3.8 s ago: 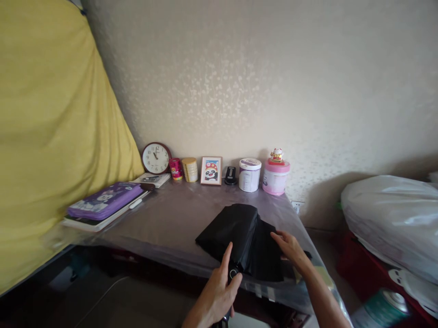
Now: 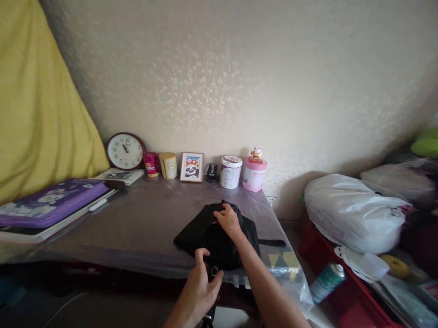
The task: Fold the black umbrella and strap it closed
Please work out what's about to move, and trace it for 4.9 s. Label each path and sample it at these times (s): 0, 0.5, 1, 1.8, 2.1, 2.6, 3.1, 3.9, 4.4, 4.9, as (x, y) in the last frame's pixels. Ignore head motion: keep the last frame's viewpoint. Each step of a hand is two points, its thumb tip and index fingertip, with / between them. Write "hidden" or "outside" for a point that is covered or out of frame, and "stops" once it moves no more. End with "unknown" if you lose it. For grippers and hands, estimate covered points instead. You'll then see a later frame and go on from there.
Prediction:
left hand: (220, 267)/(212, 254) (225, 274)/(219, 239) (224, 271)/(215, 240) (223, 271)/(211, 243) (224, 271)/(212, 243) (223, 271)/(212, 243) (223, 270)/(211, 243) (221, 259)/(207, 241) (219, 255)/(205, 238) (221, 264)/(208, 241)
right hand: (216, 212)/(221, 204) (216, 212)/(220, 204) (216, 212)/(218, 205) (224, 230)/(215, 230) (225, 208)/(221, 206) (242, 206)/(238, 202) (259, 227)/(254, 226) (244, 213)/(244, 218) (246, 205)/(244, 209) (240, 202)/(241, 207)

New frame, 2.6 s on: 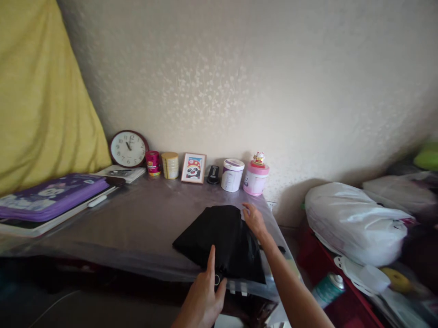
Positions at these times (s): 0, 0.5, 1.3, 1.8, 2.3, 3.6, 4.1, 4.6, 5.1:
left hand: (223, 276)/(212, 247) (223, 275)/(212, 246) (221, 264)/(207, 244) (219, 259)/(205, 241) (221, 269)/(209, 244) (221, 278)/(209, 251) (224, 278)/(213, 246) (222, 279)/(215, 249) (220, 278)/(213, 249)
right hand: (244, 210)/(240, 205) (260, 232)/(255, 231) (246, 217)/(245, 222) (248, 210)/(247, 214) (242, 206)/(244, 212) (218, 220)/(217, 214) (213, 235)/(207, 233) (229, 210)/(224, 207) (229, 215)/(225, 212)

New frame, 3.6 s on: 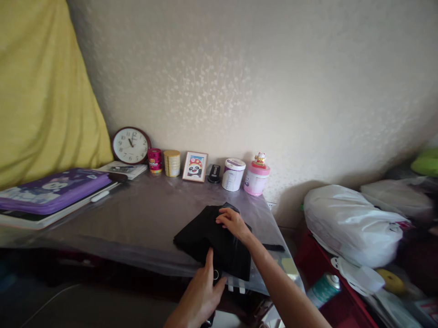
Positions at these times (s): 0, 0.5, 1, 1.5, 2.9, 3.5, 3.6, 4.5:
left hand: (222, 274)/(210, 248) (225, 274)/(215, 244) (223, 275)/(216, 246) (221, 274)/(215, 246) (222, 262)/(211, 240) (223, 269)/(219, 242) stops
right hand: (219, 218)/(218, 212) (215, 232)/(208, 230) (230, 209)/(225, 205) (230, 214)/(226, 210) (248, 228)/(246, 234) (255, 240)/(253, 234) (258, 243)/(255, 235) (259, 245)/(255, 241)

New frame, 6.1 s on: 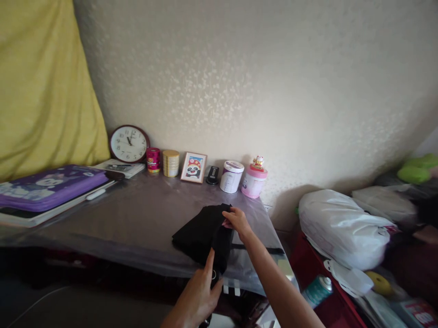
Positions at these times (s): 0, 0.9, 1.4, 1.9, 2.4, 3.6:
left hand: (219, 277)/(212, 248) (224, 275)/(215, 241) (224, 271)/(214, 242) (225, 271)/(214, 243) (222, 270)/(213, 243) (229, 266)/(216, 244)
right hand: (224, 212)/(226, 207) (221, 217)/(222, 211) (221, 216)/(220, 213) (228, 218)/(223, 217) (231, 222)/(226, 216) (234, 229)/(232, 224)

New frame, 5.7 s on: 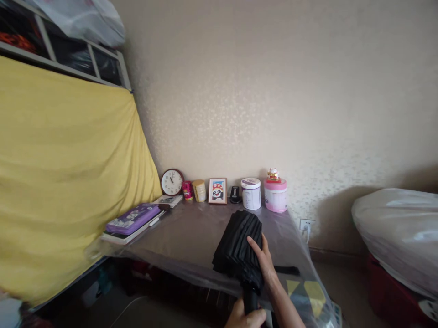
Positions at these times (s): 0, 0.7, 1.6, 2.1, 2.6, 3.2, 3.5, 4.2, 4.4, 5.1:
black folding umbrella: (242, 253) (241, 254) (243, 255) (246, 258) (250, 258) stops
left hand: (263, 309)/(261, 306) (249, 317)/(235, 292) (258, 313)/(259, 315) (251, 318)/(238, 292) (261, 312)/(261, 318) (251, 316)/(245, 295) (247, 313)/(237, 290) (249, 306)/(248, 295) (248, 310)/(239, 291) (247, 310)/(233, 287)
right hand: (252, 237)/(258, 230) (245, 241)/(259, 230) (250, 240)/(256, 231) (248, 241)/(259, 230) (252, 239)/(253, 235) (248, 240)/(252, 234) (246, 240)/(253, 233) (250, 239)/(254, 237) stops

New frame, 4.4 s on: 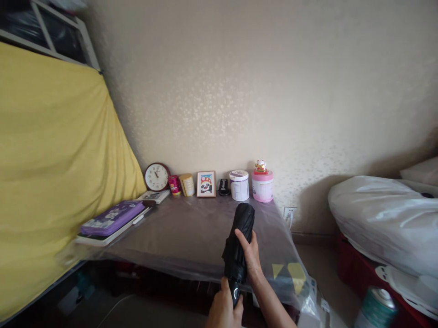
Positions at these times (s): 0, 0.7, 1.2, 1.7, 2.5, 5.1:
black folding umbrella: (238, 249) (238, 250) (235, 248) (237, 249) (235, 245) (221, 247)
left hand: (236, 295)/(229, 278) (236, 295)/(222, 276) (237, 257)/(231, 248) (233, 254)/(241, 260) (236, 255)/(242, 261) (219, 249)/(223, 256)
right hand: (238, 230)/(242, 226) (238, 230)/(243, 229) (234, 233)/(240, 230) (236, 230)/(239, 228) (236, 225)/(238, 226) (231, 251)/(235, 254)

